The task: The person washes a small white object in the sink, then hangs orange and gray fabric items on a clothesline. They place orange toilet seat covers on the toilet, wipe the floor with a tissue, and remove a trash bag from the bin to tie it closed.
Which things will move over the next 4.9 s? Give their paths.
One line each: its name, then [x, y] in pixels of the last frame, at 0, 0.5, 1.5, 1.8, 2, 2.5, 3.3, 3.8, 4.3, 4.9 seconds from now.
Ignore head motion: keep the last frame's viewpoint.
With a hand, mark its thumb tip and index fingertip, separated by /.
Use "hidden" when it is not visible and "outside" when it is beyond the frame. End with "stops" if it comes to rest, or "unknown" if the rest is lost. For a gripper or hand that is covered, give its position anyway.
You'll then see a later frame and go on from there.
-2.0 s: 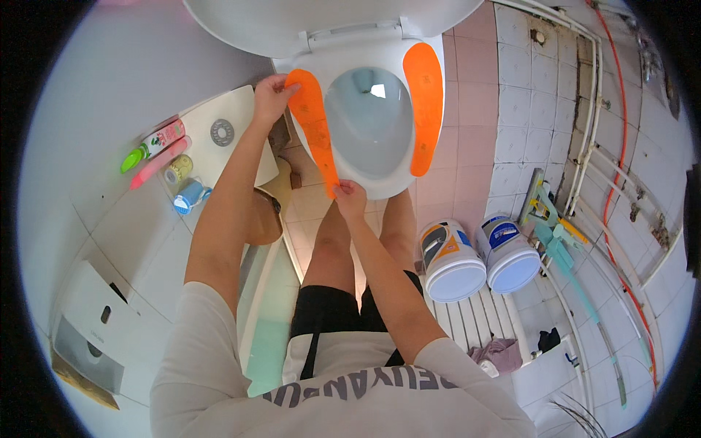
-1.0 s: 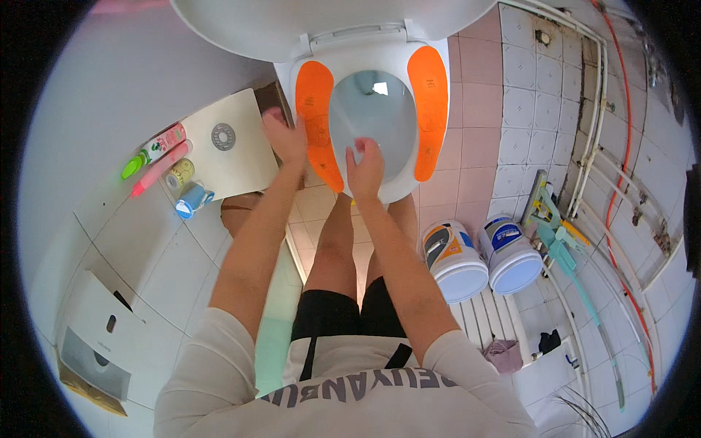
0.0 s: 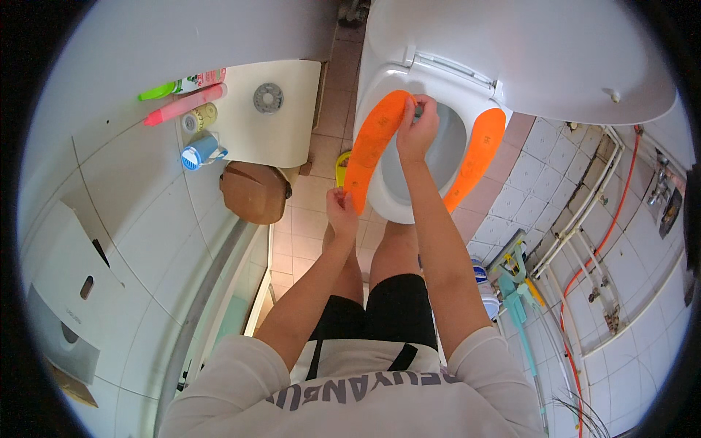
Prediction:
left hand: [348, 192]/[343, 190] [356, 191]/[352, 187] [360, 219]/[365, 200] [331, 244]/[331, 238] [312, 276]/[314, 271] [320, 322]/[318, 319] [298, 410]/[286, 405] [303, 417]/[299, 413] outside outside
right hand: [408, 101]/[413, 101] [394, 81]/[398, 78] [393, 241]/[392, 238] [429, 229]/[426, 222] [444, 249]/[440, 240] [494, 224]/[492, 218] [214, 365]/[195, 356] unknown

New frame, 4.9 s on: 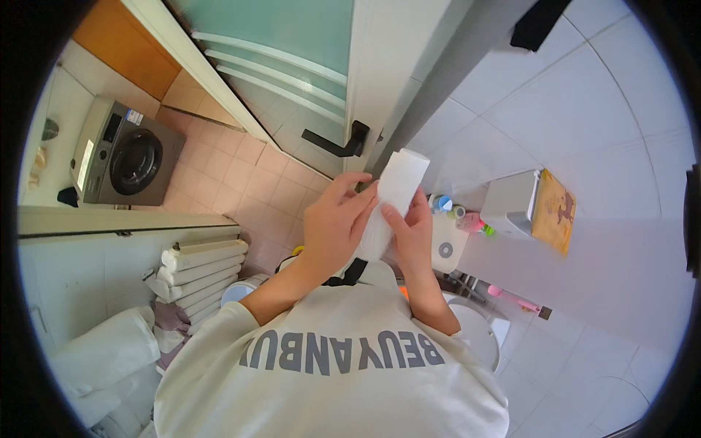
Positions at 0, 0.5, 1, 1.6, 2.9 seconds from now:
white toilet paper roll: [396, 192] [395, 232] [411, 251] [562, 302] [416, 141]
piece of white tissue: hidden hidden [330, 249] [340, 309] [229, 195]
left hand: [375, 204]/[374, 189] [341, 209]/[351, 185] [315, 250]/[297, 148] [315, 297]/[301, 290] [228, 188]/[242, 206]
right hand: [386, 205]/[395, 181] [408, 232]/[372, 217] [400, 264]/[370, 221] [475, 309]/[499, 265] [251, 194]/[235, 186]

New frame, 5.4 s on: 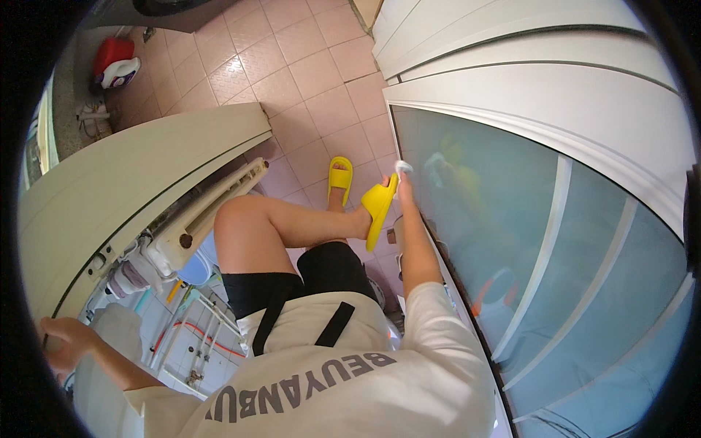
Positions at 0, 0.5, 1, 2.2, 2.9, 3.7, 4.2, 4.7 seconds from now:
piece of white tissue: [403, 169] [384, 164] [357, 157] [402, 260] [406, 265] [419, 269] [350, 272] [393, 226]
right hand: [398, 181]/[397, 173] [377, 233]/[376, 230] [371, 160]/[363, 153] [407, 262]/[409, 259] [400, 265]/[402, 261] [407, 270]/[408, 266] [368, 263]/[369, 263] [404, 244]/[399, 233]

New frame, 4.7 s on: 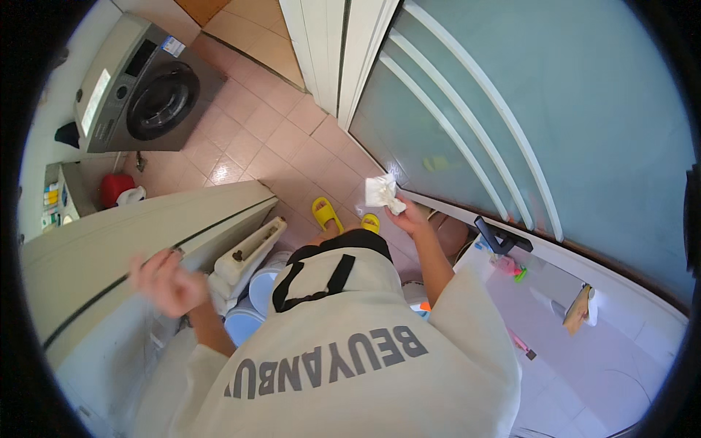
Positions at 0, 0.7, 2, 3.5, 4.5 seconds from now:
piece of white tissue: [382, 193] [388, 270] [418, 322] [426, 232] hidden
left hand: [173, 265]/[177, 252] [393, 236]/[411, 243] [373, 217]/[376, 205] [422, 264]/[419, 266] [426, 254]/[421, 257]
right hand: [395, 197]/[387, 192] [408, 284]/[418, 271] [417, 324]/[419, 319] [416, 253]/[412, 254] [432, 262]/[426, 266]

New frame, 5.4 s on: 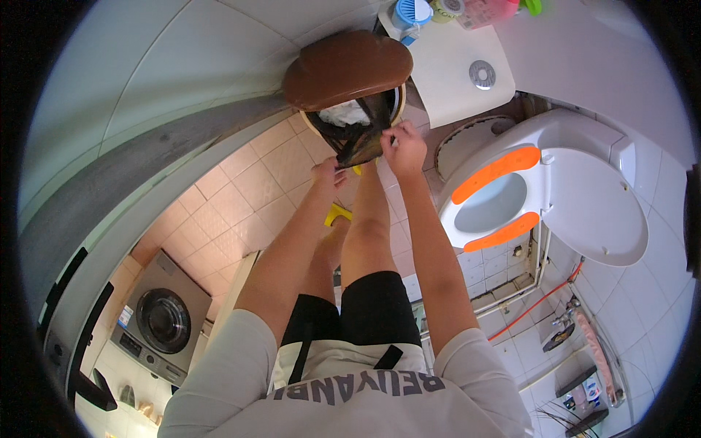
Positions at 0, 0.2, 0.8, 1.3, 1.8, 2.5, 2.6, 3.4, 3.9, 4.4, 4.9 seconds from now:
black trash bag: [357, 131] [359, 126] [384, 127] [364, 120] [354, 122] [351, 126] [354, 126] [345, 136] [318, 187] [276, 290] [183, 372]
left hand: [337, 156]/[336, 162] [332, 148]/[318, 139] [360, 130]/[355, 122] [310, 124]/[304, 110] [282, 120]/[287, 121] [265, 147]/[271, 142] [284, 153]/[287, 144] [246, 131]/[257, 156] [168, 239]/[182, 265] outside outside
right hand: [386, 135]/[387, 132] [392, 165]/[391, 161] [444, 162]/[444, 160] [407, 129]/[410, 132] [413, 128]/[431, 122] [435, 157]/[433, 148] [420, 161]/[419, 151] [400, 175]/[398, 162] [388, 260]/[408, 238] [364, 342]/[360, 334] outside

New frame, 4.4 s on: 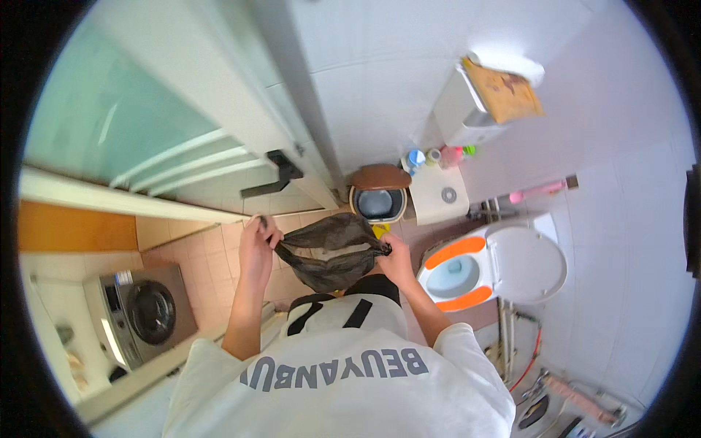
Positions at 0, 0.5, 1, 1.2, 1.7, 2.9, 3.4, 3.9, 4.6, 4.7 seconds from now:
black trash bag: [332, 250] [281, 243] [242, 297] [260, 281] [261, 290] [241, 283] [237, 287] [213, 293] [226, 300] [227, 300]
left hand: [259, 219]/[261, 235] [298, 272]/[274, 251] [263, 248]/[253, 251] [258, 254]/[240, 240] [230, 241]/[239, 234] [226, 223]/[241, 225] [226, 272]/[223, 237] [196, 270]/[187, 251] [192, 253]/[201, 250] [194, 254]/[203, 251]
right hand: [378, 256]/[380, 242] [295, 296]/[283, 291] [286, 306]/[263, 295] [273, 260]/[256, 242] [250, 253]/[248, 249] [217, 256]/[220, 252] [231, 259]/[229, 238] [206, 283]/[195, 262] [201, 255]/[198, 253] [201, 253]/[198, 252]

